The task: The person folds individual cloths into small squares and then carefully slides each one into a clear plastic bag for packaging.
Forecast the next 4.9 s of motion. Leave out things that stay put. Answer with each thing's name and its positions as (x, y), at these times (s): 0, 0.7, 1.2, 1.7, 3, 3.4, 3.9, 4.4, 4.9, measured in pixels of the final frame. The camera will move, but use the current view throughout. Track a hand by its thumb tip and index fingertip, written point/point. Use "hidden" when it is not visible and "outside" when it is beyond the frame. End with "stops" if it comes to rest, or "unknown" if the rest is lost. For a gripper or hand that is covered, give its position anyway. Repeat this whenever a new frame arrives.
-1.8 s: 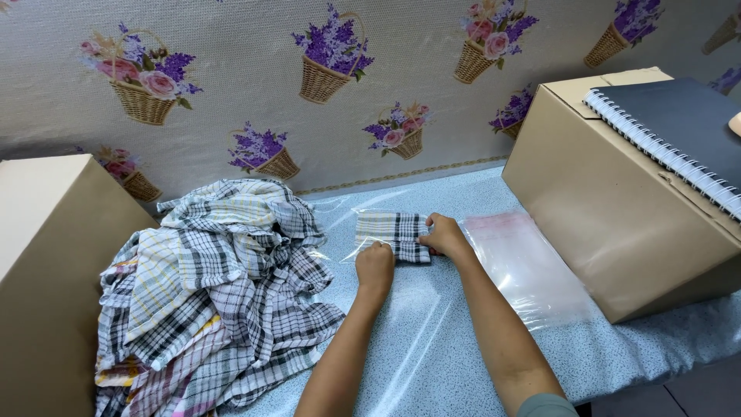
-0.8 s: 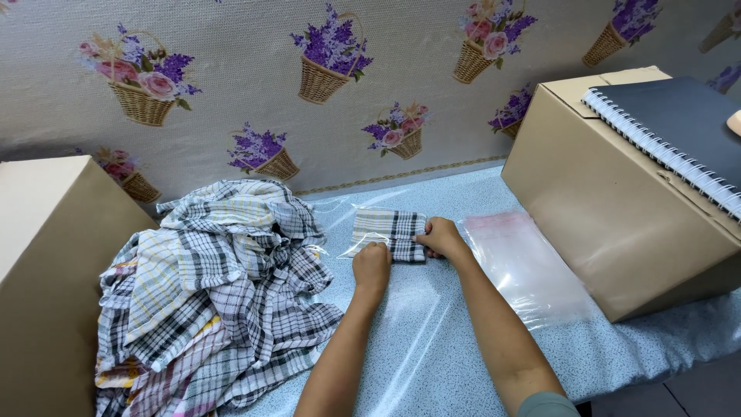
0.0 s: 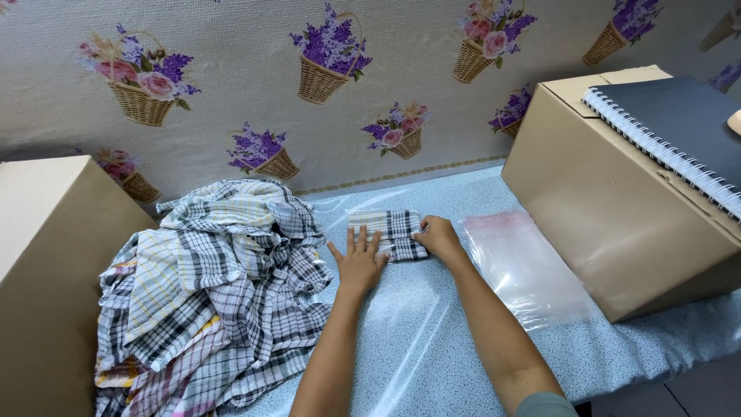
folded plaid cloth in clear plastic bag: (386, 235) (386, 242) (382, 243) (372, 246) (365, 250) (390, 257) (396, 280) (394, 253) (393, 244)
left hand: (386, 252)/(379, 234) (377, 247)/(375, 236) (380, 245)/(379, 233) (384, 240)/(384, 228) (377, 244)/(379, 228) (382, 249)/(381, 245) (374, 253)/(370, 254) (364, 226)/(362, 225) (361, 224)/(346, 211)
right hand: (411, 239)/(421, 231) (415, 232)/(418, 228) (407, 236)/(412, 230) (402, 243)/(402, 236) (408, 234)/(403, 232) (411, 234)/(408, 229) (413, 226)/(411, 221) (410, 215)/(419, 193) (404, 214)/(411, 188)

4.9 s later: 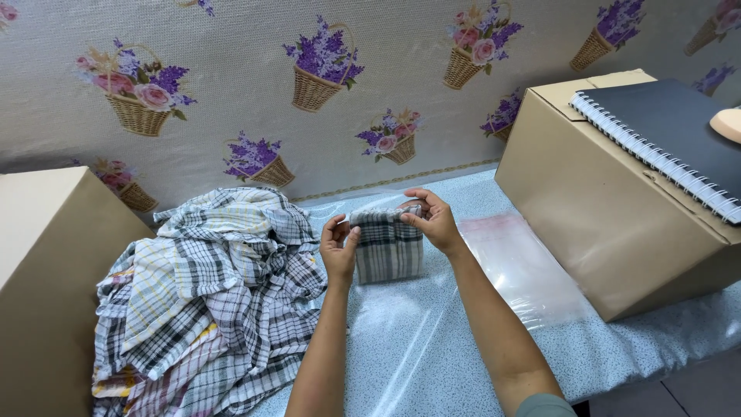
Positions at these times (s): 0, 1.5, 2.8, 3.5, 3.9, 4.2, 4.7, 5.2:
folded plaid cloth in clear plastic bag: (388, 247) (386, 269) (435, 200) (453, 194) (468, 190) stops
left hand: (357, 228)/(342, 215) (378, 254)/(372, 238) (354, 238)/(347, 226) (358, 240)/(356, 233) (360, 242)/(359, 235) (361, 242)/(360, 238) (294, 233)/(277, 222) (320, 218)/(311, 206)
right hand: (399, 217)/(405, 192) (379, 248)/(387, 230) (429, 229)/(418, 218) (410, 226)/(425, 216) (418, 222)/(437, 213) (417, 222)/(437, 213) (407, 229)/(422, 216) (407, 229)/(415, 211)

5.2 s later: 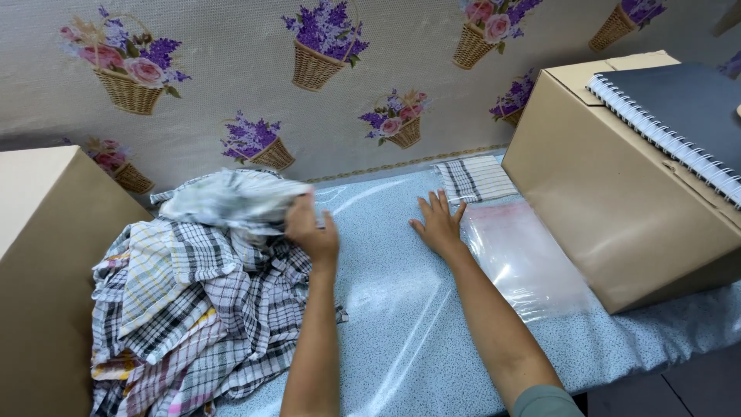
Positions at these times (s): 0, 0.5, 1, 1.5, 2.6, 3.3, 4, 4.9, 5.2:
white and black plaid cloth: (240, 202) (377, 222) (391, 226) (391, 229) (386, 253) (390, 240) (380, 218) (384, 260) (379, 261)
left hand: (322, 206)/(313, 193) (370, 246)/(365, 221) (378, 229)/(379, 231) (343, 253)/(347, 248) (394, 226)/(398, 240) (340, 238)/(336, 238) (312, 241)/(317, 236) (382, 237)/(389, 205) (367, 222)/(370, 219)
right hand: (411, 219)/(420, 200) (405, 227)/(404, 221) (400, 223)/(400, 219) (437, 212)/(439, 213) (396, 220)/(395, 218) (470, 179)/(467, 179) (453, 211)/(453, 211) (400, 236)/(400, 237) (398, 233)/(397, 229)

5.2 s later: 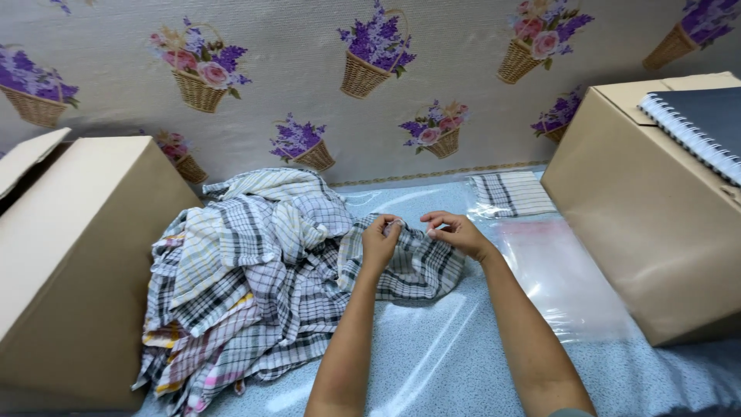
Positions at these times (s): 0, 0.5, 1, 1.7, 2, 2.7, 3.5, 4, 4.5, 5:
white and black plaid cloth: (405, 262) (403, 264) (403, 265) (402, 267) (403, 267) (403, 267) (409, 260) (437, 256) (440, 252) (434, 233)
left hand: (397, 223)/(400, 220) (394, 234)/(390, 235) (404, 221)/(406, 226) (407, 231)/(416, 228) (410, 229)/(417, 228) (411, 233)/(420, 228) (435, 250)/(432, 249) (428, 257)/(416, 261) (395, 249)/(378, 257) (368, 233)/(359, 233)
right hand: (426, 236)/(426, 233) (426, 230)/(425, 233) (419, 232)/(418, 228) (419, 226)/(416, 225) (418, 225)/(419, 222) (418, 228)/(418, 223) (442, 203)/(443, 202) (472, 195)/(474, 195) (510, 196)/(511, 195) (513, 187)/(514, 184)

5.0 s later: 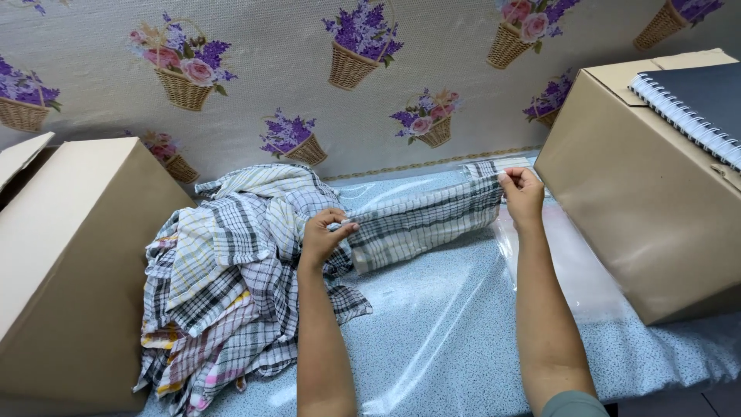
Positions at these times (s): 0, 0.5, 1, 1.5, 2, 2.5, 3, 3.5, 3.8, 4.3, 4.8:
white and black plaid cloth: (425, 225) (425, 228) (409, 228) (409, 229) (408, 210) (409, 216) (400, 205) (418, 217) (418, 221) (423, 215) (414, 250)
left hand: (359, 228)/(350, 227) (359, 232)/(351, 226) (339, 214)/(330, 215) (335, 220)/(332, 205) (344, 235)/(352, 238) (343, 244)/(346, 240) (332, 236)/(334, 232) (348, 217)/(346, 206) (349, 217)/(346, 211) (340, 211)/(340, 207) (341, 231)/(339, 228)
right hand: (502, 176)/(504, 173) (501, 177)/(505, 173) (485, 186)/(486, 180) (488, 191)/(486, 187) (483, 210)/(483, 202) (482, 226)/(481, 224) (470, 216)/(468, 214) (502, 184)/(500, 178) (504, 179)/(501, 171) (509, 170)/(506, 163) (477, 206)/(474, 203)

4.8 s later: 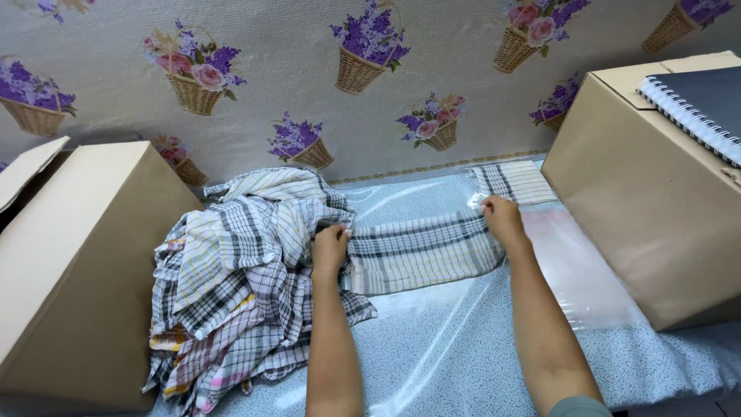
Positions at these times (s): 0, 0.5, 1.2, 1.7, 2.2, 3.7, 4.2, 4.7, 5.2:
left hand: (348, 233)/(345, 230) (377, 225)/(368, 209) (411, 239)/(398, 222) (407, 242)/(391, 225) (411, 246)/(398, 228) (355, 240)/(354, 236) (369, 230)/(359, 219) (356, 229)/(351, 216) (348, 237)/(356, 224)
right hand: (484, 209)/(481, 207) (497, 209)/(512, 199) (465, 208)/(479, 194) (426, 229)/(438, 212) (459, 216)/(480, 216) (419, 231)/(432, 212) stops

